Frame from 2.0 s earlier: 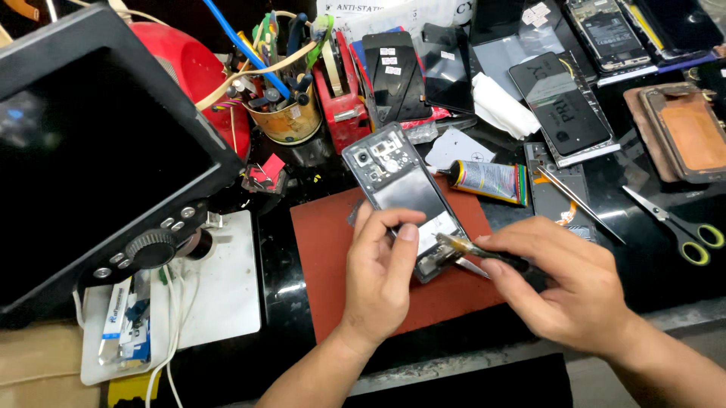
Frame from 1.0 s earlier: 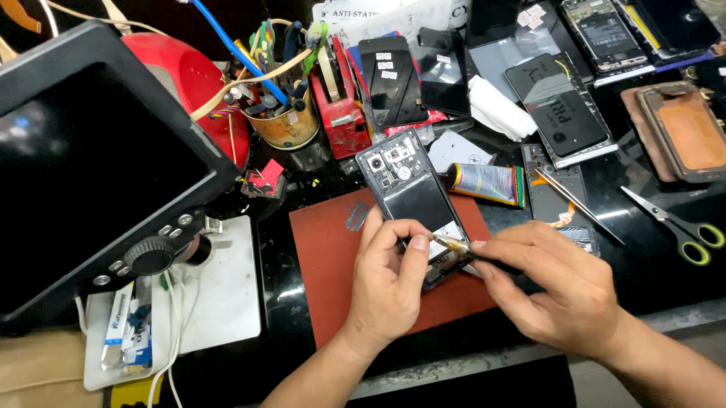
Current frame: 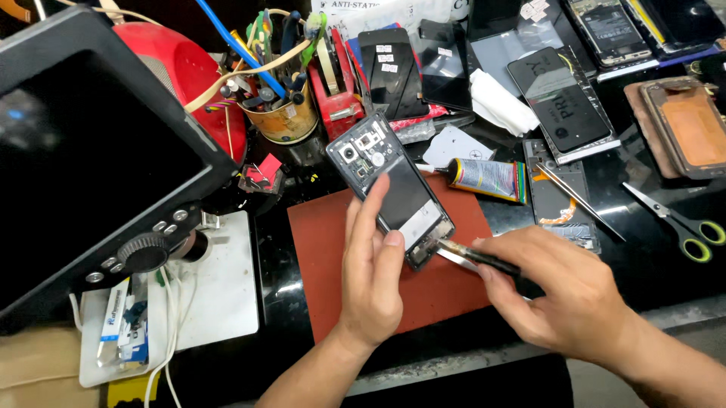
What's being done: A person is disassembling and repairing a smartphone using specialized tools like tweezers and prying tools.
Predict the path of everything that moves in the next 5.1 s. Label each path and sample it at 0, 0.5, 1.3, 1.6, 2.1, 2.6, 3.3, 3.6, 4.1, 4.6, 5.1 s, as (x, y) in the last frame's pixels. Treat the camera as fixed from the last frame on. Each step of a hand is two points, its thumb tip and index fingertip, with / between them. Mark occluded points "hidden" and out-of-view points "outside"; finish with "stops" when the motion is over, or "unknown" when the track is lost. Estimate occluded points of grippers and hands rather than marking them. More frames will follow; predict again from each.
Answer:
craft knife with dark handle: (482, 257) (475, 257) (466, 254) (465, 254) (461, 254) (458, 256) (494, 248) (478, 259) (458, 255) (453, 255) (460, 258)
left hand: (391, 236)/(385, 181) (393, 241)/(379, 178) (402, 246)/(386, 181) (399, 244)/(385, 181) (399, 247)/(388, 181) (398, 246)/(387, 180) (385, 242)/(377, 185) (381, 238)/(377, 184) (398, 253)/(390, 189) stops
right hand: (484, 265)/(479, 249) (473, 269)/(469, 242) (459, 278)/(458, 219) (463, 279)/(452, 226) (477, 262)/(449, 232) (469, 269)/(444, 236) (497, 259)/(494, 241) (481, 269)/(474, 256) (476, 267)/(460, 260) (464, 274)/(461, 252) (465, 277)/(465, 251)

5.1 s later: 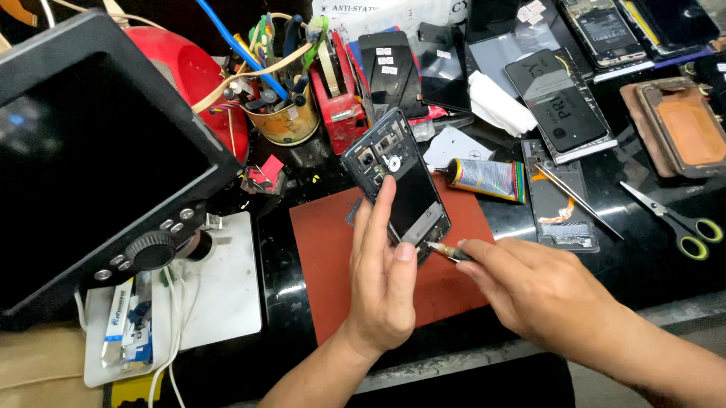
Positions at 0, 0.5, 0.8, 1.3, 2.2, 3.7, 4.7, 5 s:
opened smartphone with exposed battery: (398, 185) (420, 200) (417, 203) (415, 203) (412, 201) (387, 178) (390, 179) (393, 181)
craft knife with dark handle: (459, 255) (489, 256) (477, 255) (478, 249) (473, 251) (481, 238) (466, 236) (468, 237)
left hand: (403, 249)/(389, 182) (435, 243)/(445, 232) (425, 237)/(436, 239) (421, 238)/(432, 238) (423, 237)/(434, 236) (391, 234)/(413, 206) stops
right hand: (465, 274)/(465, 248) (502, 256)/(489, 244) (489, 265)/(484, 248) (484, 261)/(486, 247) (479, 268)/(479, 255) (480, 253)/(466, 215) (476, 251)/(456, 221) (477, 254)/(461, 220)

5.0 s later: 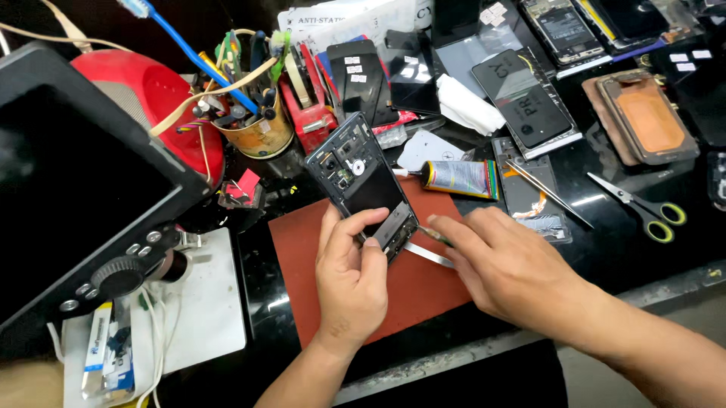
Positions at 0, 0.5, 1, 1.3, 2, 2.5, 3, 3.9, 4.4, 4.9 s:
opened smartphone with exposed battery: (363, 188) (376, 193) (359, 199) (349, 198) (328, 203) (328, 202) (340, 206) (350, 206) stops
craft knife with dark handle: (442, 238) (450, 240) (612, 196) (602, 201) stops
long straight steel tweezers: (550, 195) (550, 195) (550, 195) (550, 195) (550, 195) (550, 195) (550, 195) (533, 176) (580, 156) (569, 160)
white and blue blade case: hidden hidden (541, 314) (541, 314) (545, 253) (563, 253) stops
privacy screen protector on its packaging: (522, 100) (522, 100) (522, 100) (522, 100) (522, 100) (522, 100) (512, 89) (524, 80) stops
left hand: (368, 243)/(387, 215) (377, 245)/(394, 216) (350, 231)/(299, 181) (328, 217)/(317, 174) (302, 216)/(296, 178) (302, 218)/(297, 176) (313, 225)/(309, 180) (320, 224)/(323, 182) (327, 222)/(329, 180) (324, 222)/(324, 181)
right hand: (452, 254)/(434, 222) (453, 255)/(451, 230) (608, 206)/(606, 180) (560, 261)/(573, 227) (554, 269)/(551, 240) (562, 174)/(563, 169) (497, 128)/(523, 89) (540, 193)/(535, 182) (571, 168)/(574, 156) (533, 174)/(543, 180)

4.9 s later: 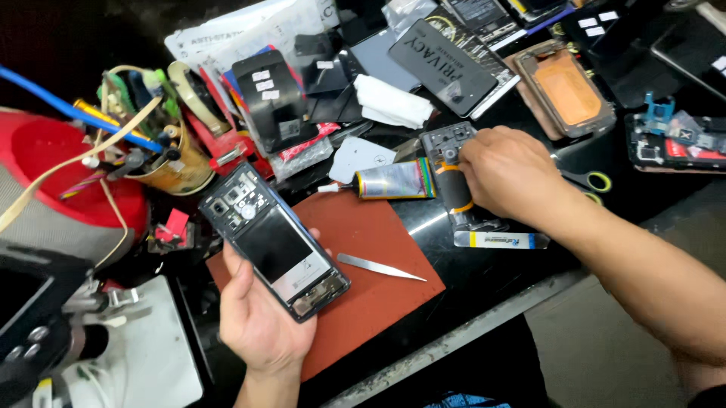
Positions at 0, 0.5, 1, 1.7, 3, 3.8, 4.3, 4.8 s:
opened smartphone with exposed battery: (273, 240) (260, 243) (261, 246) (270, 245) (293, 257) (281, 263) (305, 267) (310, 271)
phone back cover with orange ring: (461, 179) (461, 179) (461, 179) (463, 177) (370, 202) (349, 220) (362, 213) (367, 229)
long straight steel tweezers: (488, 156) (468, 173) stops
left hand: (245, 267)/(239, 222) (238, 266)/(215, 226) (230, 270)/(235, 229) (239, 269)/(241, 236) (269, 269)/(266, 235) (267, 274)/(251, 234) (288, 266)/(269, 229) (283, 254)/(284, 234)
right hand: (466, 164)/(476, 169) (374, 248)/(379, 243) (418, 226)/(437, 200) (452, 212)/(496, 163) (395, 238)/(404, 184) (357, 253)/(376, 211) (382, 241)/(387, 192) (384, 250)/(389, 196)

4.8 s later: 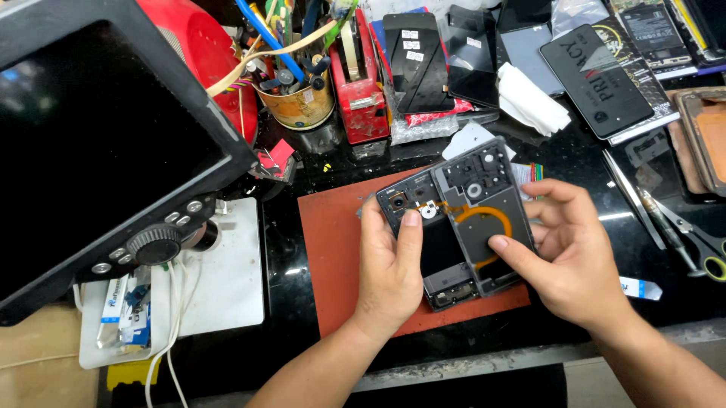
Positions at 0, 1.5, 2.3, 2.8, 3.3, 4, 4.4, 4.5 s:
opened smartphone with exposed battery: (429, 238) (442, 249) (445, 249) (446, 253) stops
phone back cover with orange ring: (488, 218) (508, 244) (509, 245) (506, 248) stops
left hand: (411, 213)/(409, 195) (427, 220)/(425, 200) (436, 229)/(432, 203) (434, 237)/(431, 200) (434, 238)/(430, 199) (439, 236)/(430, 197) (440, 232)/(432, 195) (437, 239)/(431, 196)
right hand: (500, 244)/(526, 191) (460, 223)/(442, 215) (462, 235)/(436, 218) (470, 239)/(438, 220) (470, 235)/(437, 220) (463, 234)/(440, 220) (453, 224)/(435, 219) (459, 228)/(435, 217)

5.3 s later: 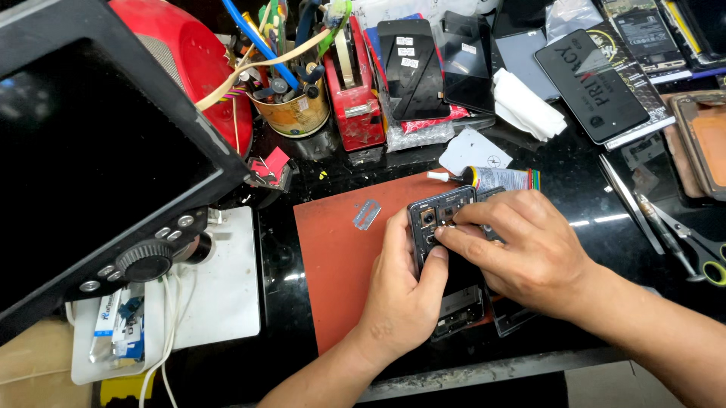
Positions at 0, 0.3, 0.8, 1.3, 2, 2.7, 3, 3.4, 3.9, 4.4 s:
right hand: (463, 232)/(442, 230) (464, 228)/(441, 231) (465, 232)/(446, 232) (472, 229)/(451, 236) (474, 227)/(458, 234) (466, 233)/(442, 227) (465, 235)/(443, 231) (466, 239)/(443, 229) (466, 249)/(445, 236) (471, 252)/(445, 236)

